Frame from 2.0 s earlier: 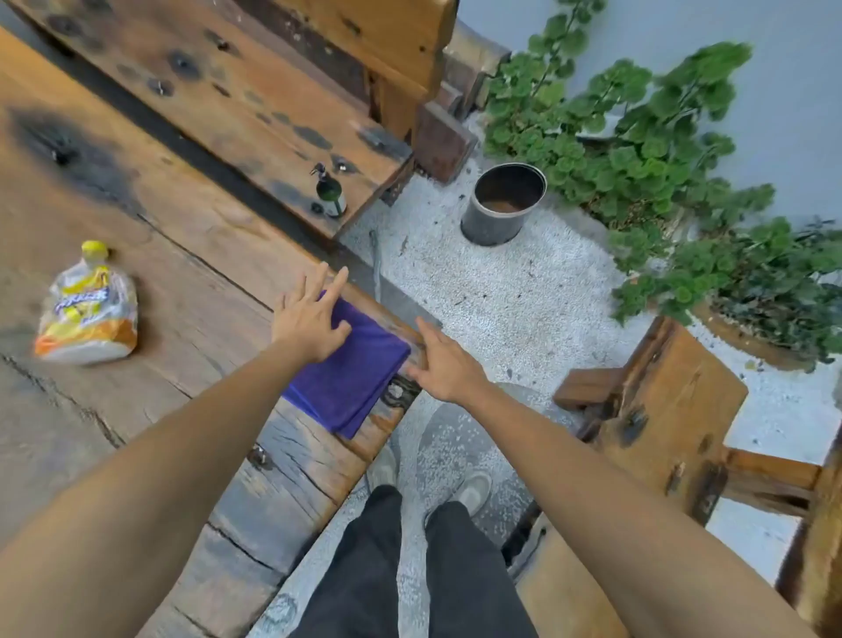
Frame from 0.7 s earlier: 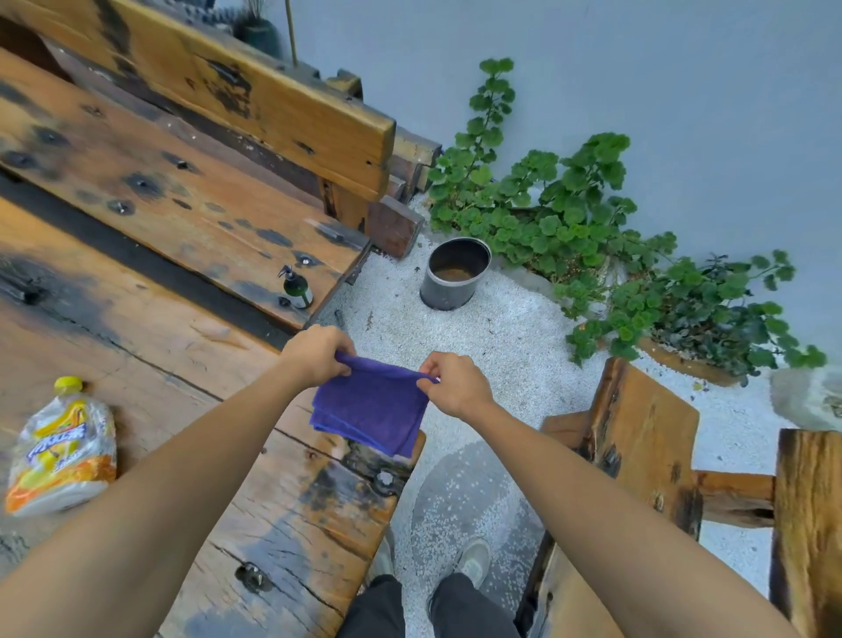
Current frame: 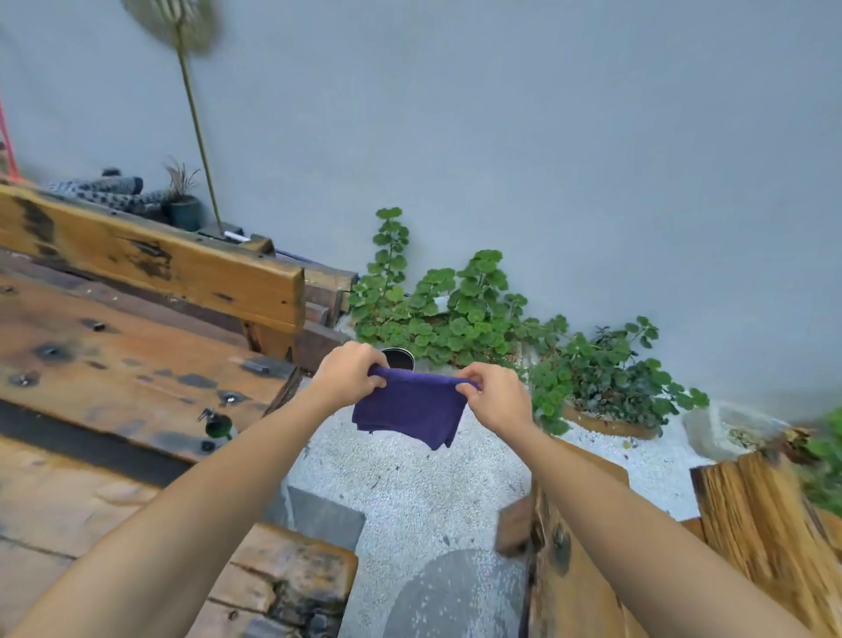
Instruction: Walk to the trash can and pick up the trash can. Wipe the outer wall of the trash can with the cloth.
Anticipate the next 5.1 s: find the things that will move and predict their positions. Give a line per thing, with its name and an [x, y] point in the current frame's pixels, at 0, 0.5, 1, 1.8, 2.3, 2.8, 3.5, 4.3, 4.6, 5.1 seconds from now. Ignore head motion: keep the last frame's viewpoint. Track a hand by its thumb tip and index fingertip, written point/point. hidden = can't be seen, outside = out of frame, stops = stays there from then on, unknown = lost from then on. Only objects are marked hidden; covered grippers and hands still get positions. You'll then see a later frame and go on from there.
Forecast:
purple cloth: [412, 405] [479, 359] [493, 343] [438, 334] [443, 357] [434, 377] [434, 373] [427, 381] [421, 387] [425, 392]
black trash can with silver rim: [395, 362] [395, 362] [395, 362] [395, 362] [395, 362] [395, 362] [390, 384] [417, 404] stops
left hand: [381, 381]/[383, 377] [451, 344]/[451, 344] [468, 331]/[480, 330] [421, 333]/[429, 331] [429, 354]/[434, 353] [430, 382]/[423, 382] [411, 376]/[409, 376] [409, 369]/[411, 366] [409, 359]/[414, 364] [415, 356]/[418, 362]
right hand: [461, 384]/[457, 380] [511, 353]/[510, 352] [513, 338]/[507, 336] [453, 337]/[453, 335] [458, 355]/[455, 352] [442, 372]/[439, 365] [442, 362]/[439, 359] [429, 372]/[425, 366] [413, 378]/[425, 358] [415, 387]/[428, 368]

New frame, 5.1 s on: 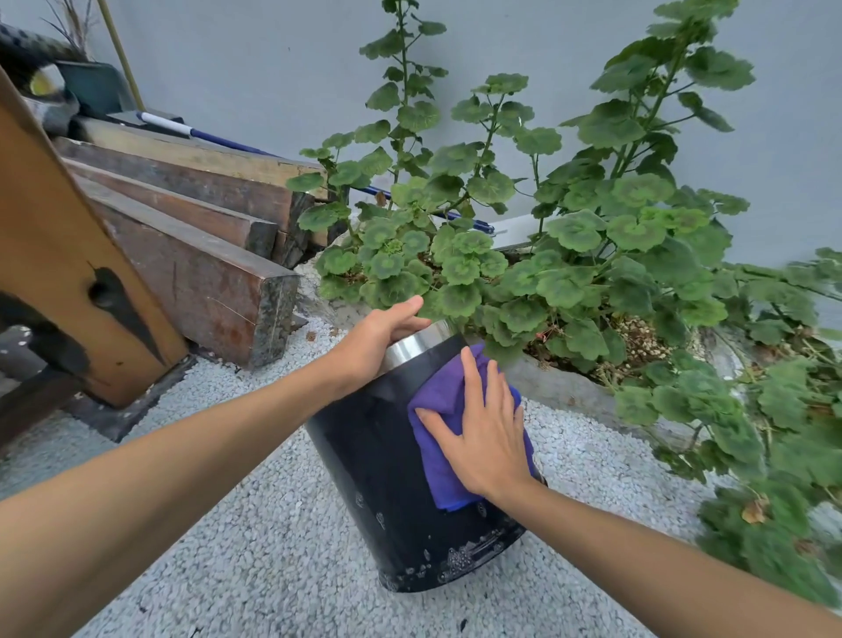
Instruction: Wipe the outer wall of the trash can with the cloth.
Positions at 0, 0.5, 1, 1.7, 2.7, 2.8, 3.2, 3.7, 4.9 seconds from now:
purple cloth: [458, 428] [501, 431] [484, 396] [487, 416] [471, 388] [468, 384] [449, 392] [433, 382] [387, 342]
black trash can with silver rim: [414, 463] [423, 465] [436, 471] [425, 472] [414, 479] [413, 478] [401, 454] [387, 439] [361, 454]
left hand: [427, 296]/[440, 325] [428, 297]/[444, 327] [455, 299]/[438, 342] [463, 337]/[438, 324] [443, 400]/[473, 340] [446, 394]/[468, 329] [436, 337]/[446, 301] [393, 290]/[419, 293] [378, 347]/[377, 313]
right hand: [423, 408]/[471, 348] [518, 384]/[503, 416] [484, 358]/[482, 396] [491, 384]/[478, 391] [479, 354]/[457, 352] [478, 353]/[458, 351] [438, 372]/[455, 331] [440, 351]/[424, 338] [367, 359]/[365, 313]

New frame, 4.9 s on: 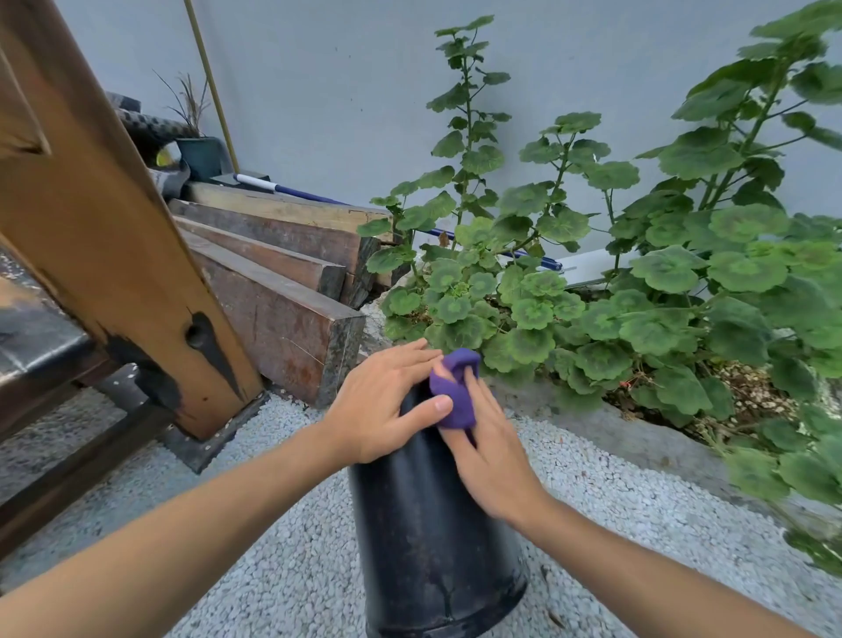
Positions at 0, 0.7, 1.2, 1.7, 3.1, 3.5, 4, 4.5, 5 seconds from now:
purple cloth: [457, 392] [441, 524] [480, 527] [525, 462] [485, 413] [443, 433] [441, 448] [468, 386] [453, 481]
black trash can with silver rim: [428, 513] [397, 498] [393, 521] [406, 487] [402, 454] [400, 452] [403, 454] [403, 448] [401, 447]
left hand: [448, 399]/[445, 360] [450, 380]/[432, 360] [427, 397]/[422, 390] [414, 405]/[427, 401] [416, 316]/[445, 343] [426, 349]/[437, 349] [472, 391]/[485, 347] [449, 351]/[455, 318] [481, 353]/[461, 345]
right hand: [436, 410]/[434, 361] [429, 591]/[399, 532] [474, 500]/[463, 455] [539, 438]/[515, 422] [495, 401]/[498, 361] [402, 444]/[394, 409] [438, 453]/[423, 427] [461, 394]/[459, 362] [429, 501]/[400, 482]

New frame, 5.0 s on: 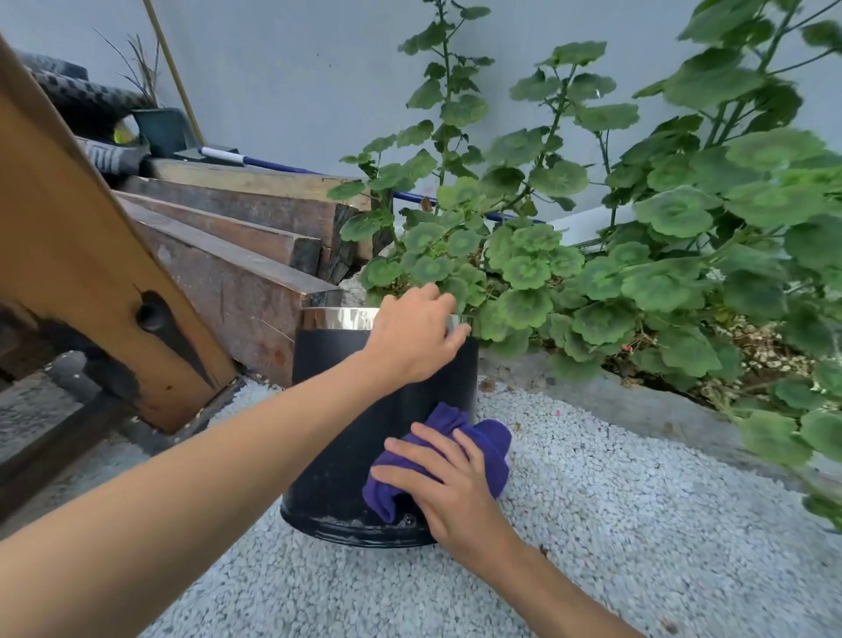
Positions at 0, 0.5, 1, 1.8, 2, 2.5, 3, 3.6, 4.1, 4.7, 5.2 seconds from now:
purple cloth: [441, 462] [424, 488] [512, 347] [431, 384] [432, 365] [421, 434] [473, 436] [390, 443] [407, 481] [456, 399] [411, 336]
black trash can with silver rim: [382, 428] [352, 445] [371, 469] [393, 479] [394, 473] [377, 450] [370, 460] [350, 452] [368, 469] [343, 484] [377, 454]
left hand: [466, 318]/[444, 311] [387, 317]/[389, 314] [340, 350]/[327, 352] [418, 354]/[429, 307] [406, 298]/[433, 303] [358, 271]/[411, 299] [338, 284]/[388, 302] [311, 273]/[360, 301] [439, 327]/[423, 316] [379, 295]/[347, 341] [412, 263]/[367, 312]
right hand: [414, 485]/[380, 466] [422, 509]/[382, 502] [531, 342]/[515, 302] [445, 393]/[434, 355] [454, 375]/[440, 340] [386, 469]/[361, 442] [476, 391]/[459, 361] [354, 468]/[335, 444] [368, 510]/[345, 485] [469, 352]/[470, 322] [411, 341]/[401, 309]

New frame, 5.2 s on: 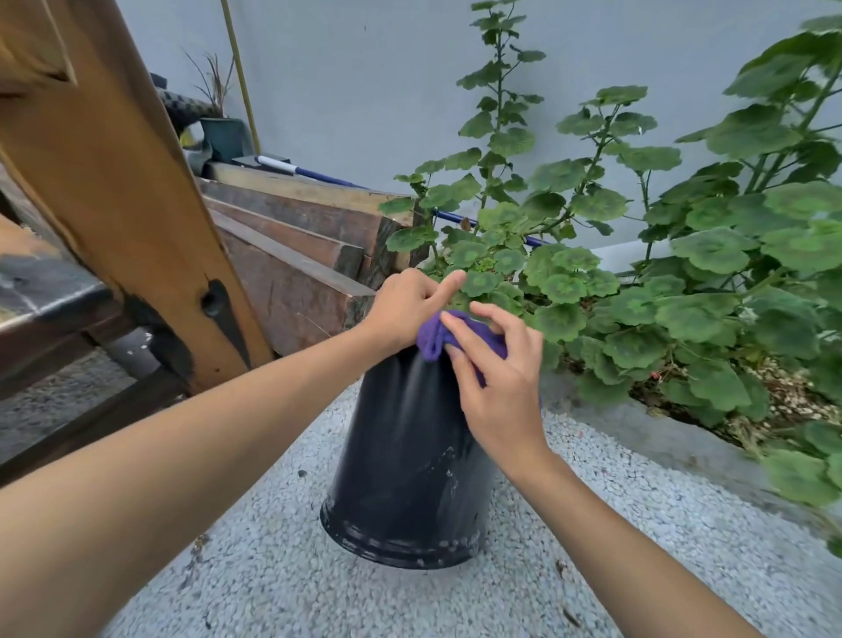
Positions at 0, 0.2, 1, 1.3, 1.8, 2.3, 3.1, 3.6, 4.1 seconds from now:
purple cloth: [460, 339] [456, 367] [495, 438] [474, 333] [438, 489] [508, 355] [502, 488] [528, 386] [475, 425]
black trash can with silver rim: [418, 445] [415, 431] [405, 432] [403, 432] [405, 427] [402, 431] [394, 432] [433, 427] [427, 407]
left hand: [465, 275]/[421, 315] [450, 281]/[449, 319] [440, 277]/[470, 317] [446, 285]/[465, 312] [444, 285]/[473, 319] [474, 313]/[450, 344] [437, 321]/[429, 337] [436, 332]/[421, 349] [495, 330]/[489, 307]
right hand: [460, 344]/[453, 315] [427, 369]/[421, 333] [506, 401]/[499, 377] [475, 338]/[472, 310] [416, 515]/[396, 500] [508, 350]/[509, 325] [501, 461]/[486, 451] [534, 357]/[529, 336] [437, 425]/[424, 411]

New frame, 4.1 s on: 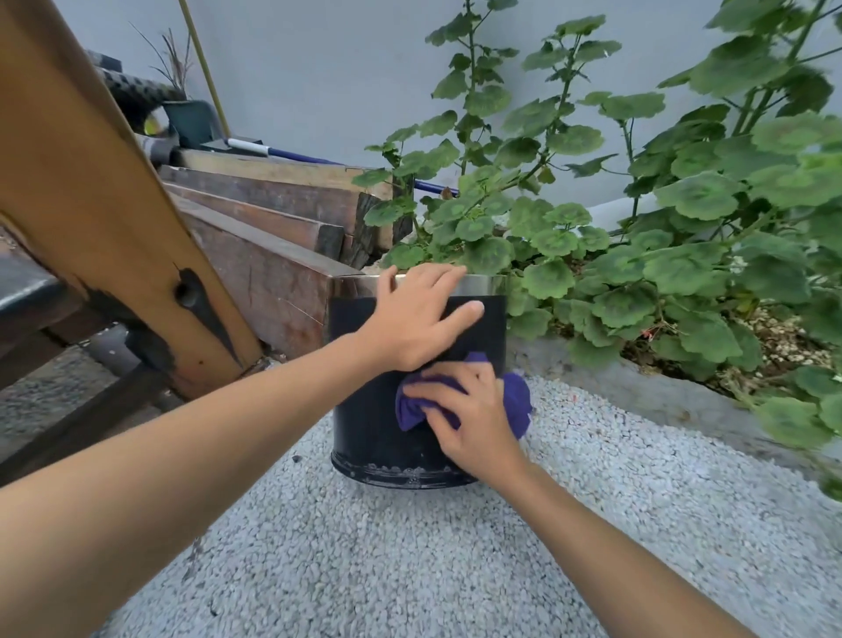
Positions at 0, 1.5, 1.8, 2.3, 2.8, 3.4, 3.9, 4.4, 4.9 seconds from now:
purple cloth: [463, 396] [513, 465] [572, 404] [569, 385] [492, 376] [532, 384] [531, 409] [541, 446] [534, 509]
black trash can with silver rim: [412, 381] [414, 384] [413, 386] [412, 412] [442, 448] [432, 453] [439, 452] [441, 460] [436, 460]
left hand: [475, 297]/[470, 274] [465, 300]/[470, 254] [450, 303]/[475, 261] [455, 305]/[468, 261] [442, 315]/[418, 302] [438, 342]/[436, 307] [447, 349]/[443, 296] [450, 349]/[446, 369] [437, 347]/[433, 371]
right hand: [425, 399]/[410, 386] [507, 450]/[481, 427] [560, 384]/[531, 362] [558, 351]/[535, 324] [488, 368]/[460, 340] [533, 340]/[525, 312] [505, 381]/[491, 366] [516, 468]/[529, 414] [454, 608]/[533, 485]

